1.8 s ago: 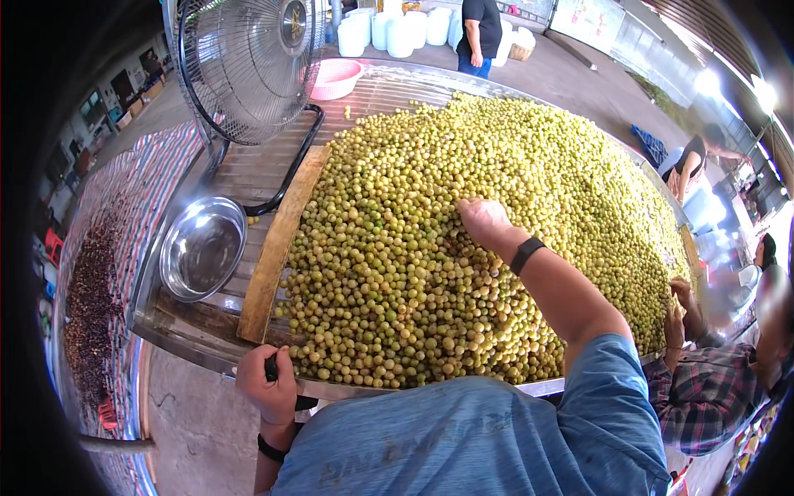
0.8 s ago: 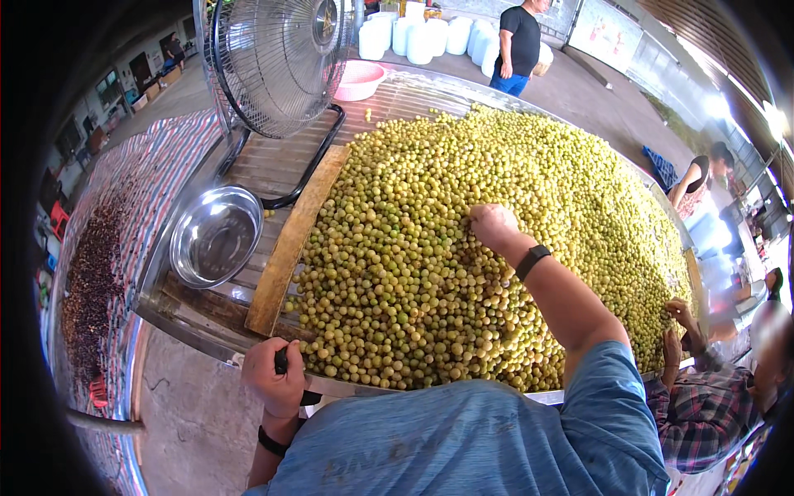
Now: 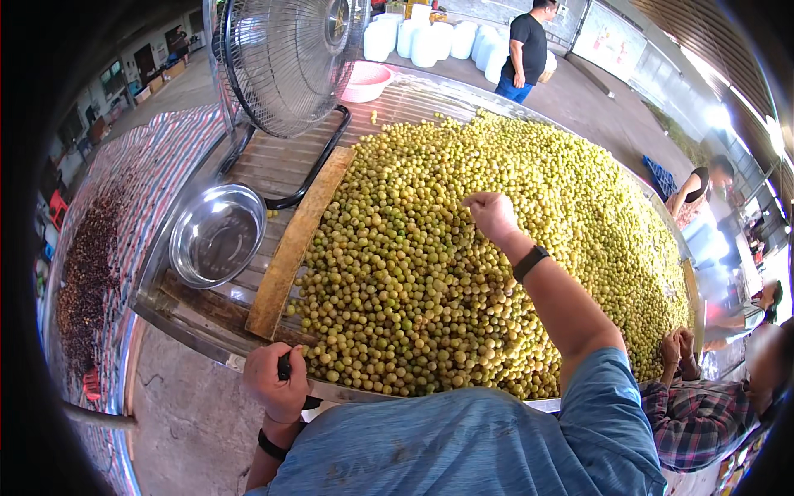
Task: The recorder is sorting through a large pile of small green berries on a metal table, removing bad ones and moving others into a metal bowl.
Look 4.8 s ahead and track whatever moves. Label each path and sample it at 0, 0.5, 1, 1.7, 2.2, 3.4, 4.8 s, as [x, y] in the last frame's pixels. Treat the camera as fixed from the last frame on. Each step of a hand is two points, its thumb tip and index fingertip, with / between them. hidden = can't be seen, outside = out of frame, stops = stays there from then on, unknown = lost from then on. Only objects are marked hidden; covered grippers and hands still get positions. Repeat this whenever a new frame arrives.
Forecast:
small black handheld device: [284, 367] [285, 364] [276, 367] [272, 367] [268, 372] [273, 374] [276, 372]
left hand: [294, 348]/[288, 350] [294, 347]/[290, 351] [288, 348]/[284, 350] [281, 348]/[278, 352] [276, 353]/[275, 355] [283, 356]/[278, 358] [285, 353]/[282, 356]
right hand: [471, 210]/[469, 211] [464, 211]/[466, 217] [538, 281]/[526, 283] [474, 273]/[466, 255] [553, 210]/[558, 217] [487, 205]/[490, 188] [503, 207]/[505, 211]

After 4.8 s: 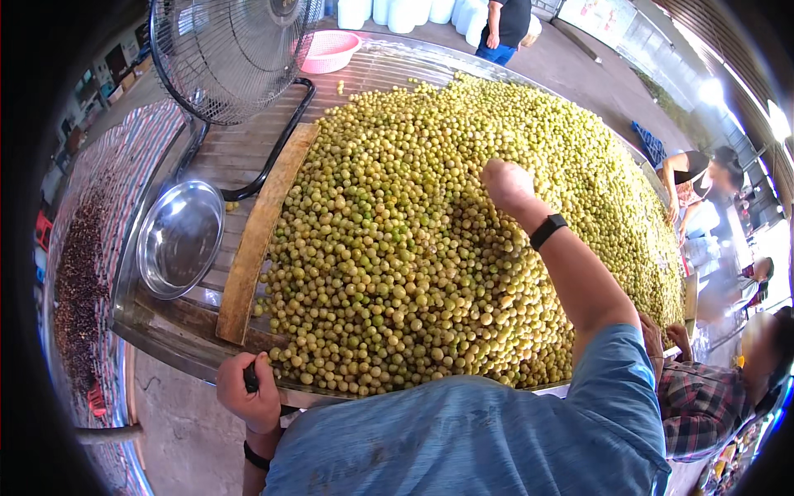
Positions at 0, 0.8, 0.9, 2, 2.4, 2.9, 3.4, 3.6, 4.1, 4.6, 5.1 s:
right hand: [488, 177]/[491, 181] [478, 259]/[476, 261] [480, 257]/[478, 260] [498, 164]/[499, 171] [501, 187]/[494, 194] [503, 184]/[503, 191] [499, 195]/[503, 201] [501, 194]/[501, 201] [498, 197]/[498, 196] [491, 203]/[493, 211] [503, 213]/[499, 208]

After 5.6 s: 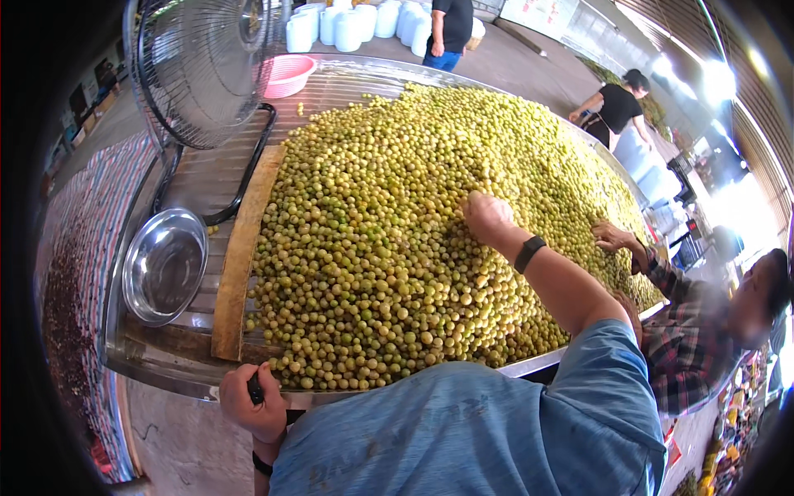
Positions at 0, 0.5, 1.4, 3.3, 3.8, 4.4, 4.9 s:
left hand: [259, 365]/[256, 368] [258, 361]/[254, 364] [274, 365]/[269, 370] stops
right hand: [469, 202]/[476, 213] [513, 279]/[515, 285] [456, 321]/[426, 291] [369, 227]/[373, 227] [413, 246]/[418, 241] [395, 231]/[393, 226] [382, 218]/[394, 225]

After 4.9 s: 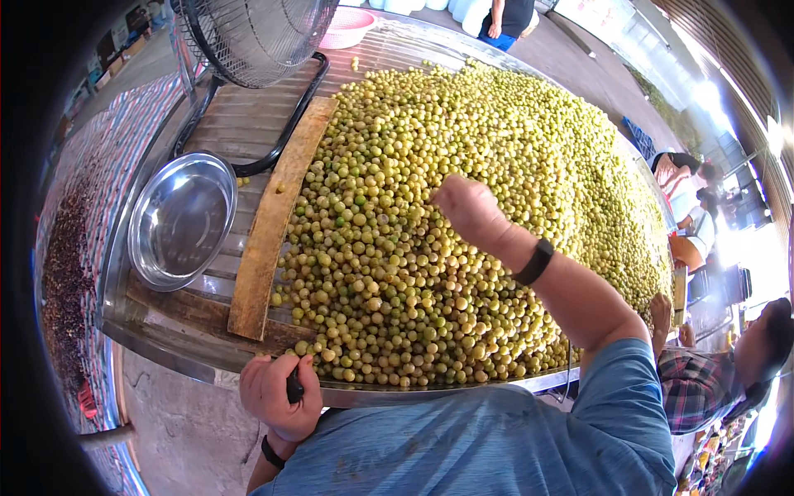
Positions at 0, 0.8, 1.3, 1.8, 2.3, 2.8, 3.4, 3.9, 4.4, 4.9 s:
right hand: [438, 198]/[450, 208] [475, 243]/[487, 254] [427, 294]/[432, 293] [446, 253]/[449, 260] [411, 267]/[410, 267] [499, 238]/[494, 244] [529, 233]/[530, 232] [516, 249]/[519, 246] [544, 220]/[550, 221] [539, 255]/[537, 254]

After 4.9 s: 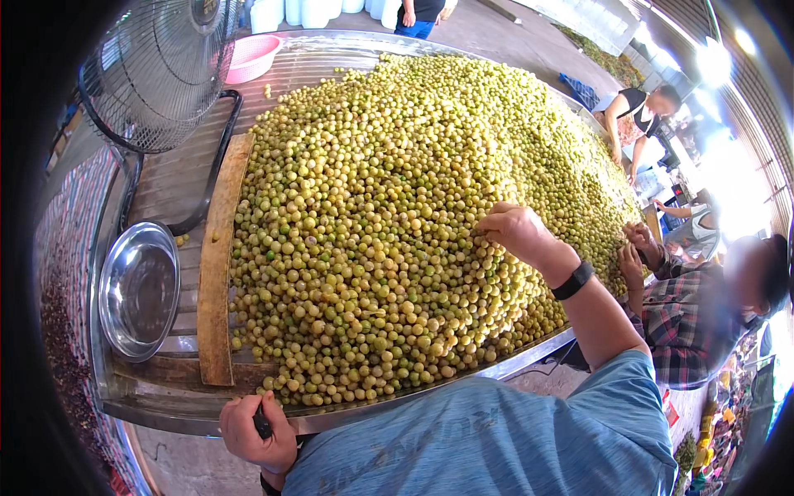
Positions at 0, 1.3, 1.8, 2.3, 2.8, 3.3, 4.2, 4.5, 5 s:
right hand: [487, 233]/[483, 232] [492, 222]/[490, 223] [494, 190]/[491, 193] [481, 198]/[483, 204] [474, 148]/[473, 148] [479, 146]/[489, 161] [470, 158]/[464, 152] [458, 165]/[460, 166] [477, 213]/[477, 200]

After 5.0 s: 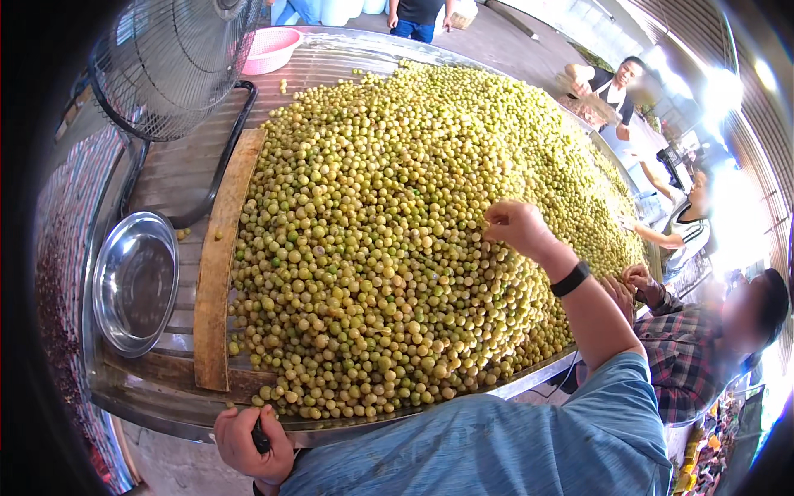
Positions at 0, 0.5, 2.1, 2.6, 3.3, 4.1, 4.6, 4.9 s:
small black handheld device: [261, 438] [259, 433] [252, 423] [260, 429] [264, 429] [263, 433] stops
right hand: [488, 233]/[488, 220] [495, 209]/[495, 214] [548, 358]/[548, 351] [423, 323]/[432, 282] [422, 235]/[428, 196] [463, 210]/[467, 218] [422, 192]/[421, 196] [409, 187]/[411, 190]

